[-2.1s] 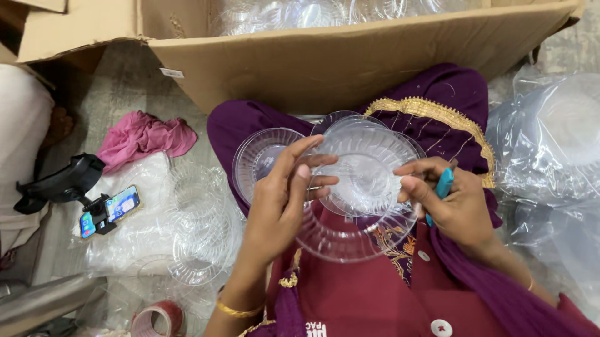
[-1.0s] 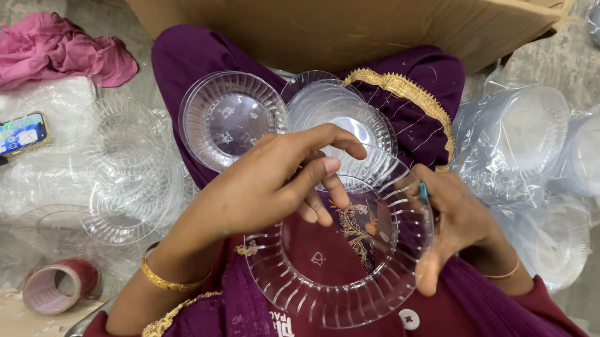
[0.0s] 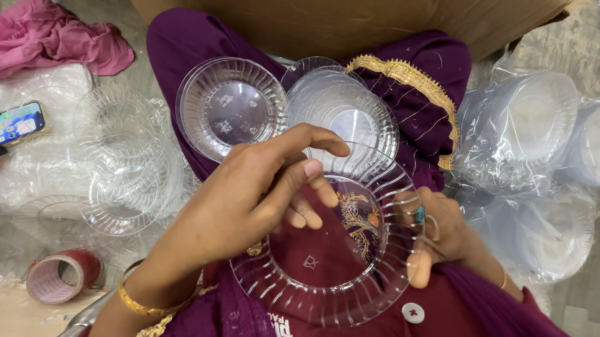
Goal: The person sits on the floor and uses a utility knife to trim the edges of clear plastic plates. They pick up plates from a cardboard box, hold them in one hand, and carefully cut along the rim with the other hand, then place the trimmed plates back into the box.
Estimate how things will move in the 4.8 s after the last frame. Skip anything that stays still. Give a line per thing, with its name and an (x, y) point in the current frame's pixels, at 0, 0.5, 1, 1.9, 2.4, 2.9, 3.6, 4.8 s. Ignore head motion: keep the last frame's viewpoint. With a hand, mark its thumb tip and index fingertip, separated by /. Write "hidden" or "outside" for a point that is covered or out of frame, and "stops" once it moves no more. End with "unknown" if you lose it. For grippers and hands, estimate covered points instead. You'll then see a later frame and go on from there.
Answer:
teal utility knife: (420, 215) (396, 232) (441, 110) (419, 96) (395, 104) (502, 101) (409, 124) (422, 93)
clear plastic plate: (326, 234) (305, 223) (390, 27) (350, 39) (335, 30) (339, 11) (356, 135) (356, 135)
clear plastic plate: (233, 111) (233, 111) (233, 111) (233, 111) (233, 111) (233, 111) (236, 121) (361, 57)
left hand: (317, 158)/(345, 149) (294, 153)/(317, 141) (336, 66)/outside (339, 72)/(344, 34) (336, 68)/(331, 26) (335, 57)/(332, 11) (209, 98)/(192, 81) (305, 80)/(287, 16)
right hand: (410, 268)/(407, 213) (382, 255)/(380, 224) (431, 76)/(426, 66) (371, 138)/(404, 102) (378, 115)/(382, 101) (509, 80)/(509, 92) (390, 125)/(401, 113) (410, 59)/(422, 23)

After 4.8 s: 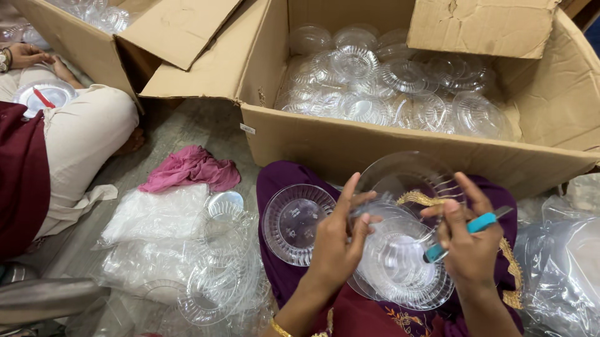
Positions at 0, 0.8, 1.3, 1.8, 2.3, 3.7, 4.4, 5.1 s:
teal utility knife: (469, 230) (474, 236) (491, 233) (491, 245) (514, 249) (450, 229) (455, 228) (458, 207)
clear plastic plate: (409, 201) (413, 204) (431, 186) (423, 184) (437, 195) (411, 264) stops
clear plastic plate: (302, 225) (302, 225) (302, 225) (302, 225) (302, 225) (337, 189) (390, 184) (373, 179)
left hand: (365, 214)/(355, 174) (356, 199)/(361, 166) (370, 203)/(362, 166) (359, 198)/(355, 174) (347, 196)/(342, 177) (297, 193)/(304, 170) (384, 238)/(342, 176) (360, 203)/(361, 174)
right hand: (452, 202)/(459, 176) (449, 213)/(456, 183) (479, 202)/(471, 185) (487, 211)/(460, 203) (502, 216)/(496, 194) (417, 224)/(423, 187) (438, 198)/(435, 184) (425, 256)/(444, 213)

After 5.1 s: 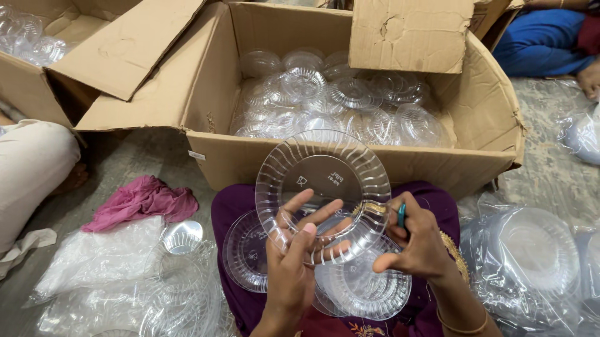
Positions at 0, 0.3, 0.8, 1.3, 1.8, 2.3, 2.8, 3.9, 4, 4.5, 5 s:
teal utility knife: (401, 215) (403, 209) (394, 214) (392, 205) (381, 209) (398, 206) (380, 217) (400, 227) (422, 223) (462, 247) (416, 237)
clear plastic plate: (323, 197) (333, 197) (326, 192) (331, 180) (328, 172) (342, 173) (332, 172) (345, 170) (361, 178) (395, 213) (366, 273)
clear plastic plate: (261, 251) (261, 251) (261, 251) (261, 251) (261, 251) (261, 251) (261, 251) (261, 251) (261, 251) (261, 251) (238, 223)
left hand: (309, 223)/(310, 194) (318, 225)/(318, 194) (316, 221)/(313, 191) (325, 207)/(318, 179) (334, 198)/(321, 174) (340, 200)/(340, 175) (343, 202)/(340, 179) (350, 199)/(346, 178) (355, 207)/(355, 186) (257, 209)/(245, 195) (204, 208)/(206, 201)
right hand: (375, 266)/(391, 221) (374, 266)/(390, 210) (376, 248)/(386, 217) (358, 240)/(381, 202) (362, 222)/(373, 210) (359, 235)/(387, 204) (361, 228)/(376, 219) (394, 206)/(393, 204) (410, 201)/(409, 194) (440, 224)/(439, 218) (392, 234)/(398, 223)

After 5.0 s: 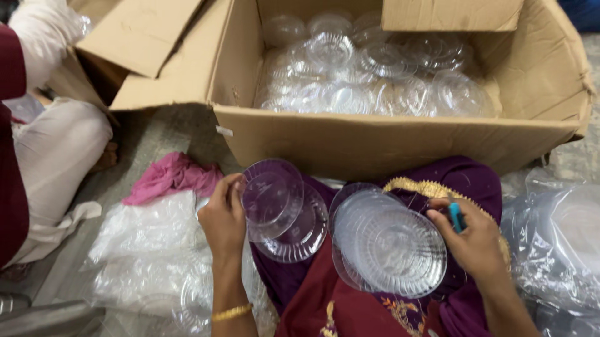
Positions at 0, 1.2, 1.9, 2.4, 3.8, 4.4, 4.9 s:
teal utility knife: (456, 216) (453, 203) (468, 183) (461, 190) (439, 190) (446, 189) (438, 188)
clear plastic plate: (270, 199) (368, 166) (393, 164) (391, 164) (380, 151) (389, 142) (379, 153)
left hand: (236, 184)/(238, 177) (356, 179)/(342, 147) (376, 182)/(366, 149) (375, 181)/(363, 148) (390, 182)/(378, 154) (377, 168)/(392, 153) (380, 179)/(378, 156)
right hand: (429, 213)/(436, 200) (453, 190)/(442, 168) (428, 230)/(448, 182) (428, 226)/(445, 183) (404, 213)/(428, 186) (430, 197)/(435, 183) (401, 210)/(427, 187)

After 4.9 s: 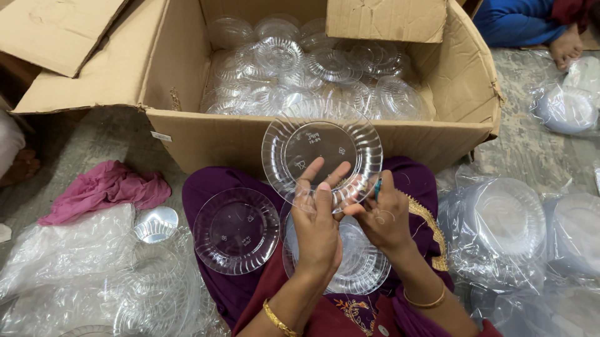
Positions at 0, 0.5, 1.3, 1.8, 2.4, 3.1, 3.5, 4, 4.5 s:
teal utility knife: (378, 188) (376, 191) (373, 194) (365, 215) (373, 199) (361, 201) (363, 203) (360, 206) (370, 205)
clear plastic plate: (322, 156) (322, 138) (314, 178) (297, 195) (304, 190) (295, 171) (302, 164) (307, 157) (317, 153)
left hand: (323, 182)/(321, 159) (334, 164)/(324, 143) (294, 202)/(312, 191) (276, 222)/(292, 207) (278, 215)/(292, 203) (292, 199)/(273, 169) (309, 202)/(272, 167) (309, 193)/(282, 164) (320, 190)/(300, 155)
right hand: (344, 211)/(369, 188) (350, 182)/(356, 181) (370, 176)/(363, 174) (352, 191)/(345, 194) (354, 187)/(349, 186) (342, 190)/(336, 191) (349, 184)/(344, 187) (344, 189)/(340, 192) (353, 191)/(349, 193)

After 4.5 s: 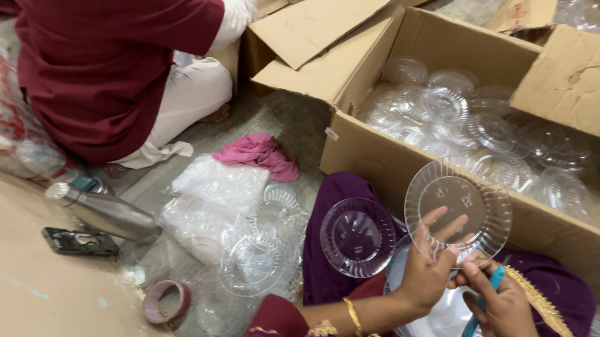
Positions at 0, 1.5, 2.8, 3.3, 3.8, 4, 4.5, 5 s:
teal utility knife: (487, 295) (491, 274) (491, 287) (540, 325) (464, 273) (491, 277) (533, 288) (505, 330)
clear plastic plate: (457, 213) (428, 205) (447, 219) (452, 321) (452, 321) (452, 321) (452, 321) hidden
clear plastic plate: (358, 237) (358, 237) (358, 237) (337, 220) (395, 216) (428, 208) (452, 223) (449, 323)
left hand: (453, 250)/(444, 208) (418, 233)/(422, 205) (439, 236)/(445, 216) (319, 198)/(317, 188) (356, 190)/(358, 167) (371, 202)/(374, 172) (368, 195)/(374, 175) (347, 129)/(357, 125)
right hand: (472, 268)/(465, 269) (438, 279)/(476, 273) (485, 260)/(485, 254) (508, 312)/(527, 309) (442, 238)/(434, 229) (472, 240)/(465, 232) (510, 259)/(496, 244) (484, 321)/(492, 309)

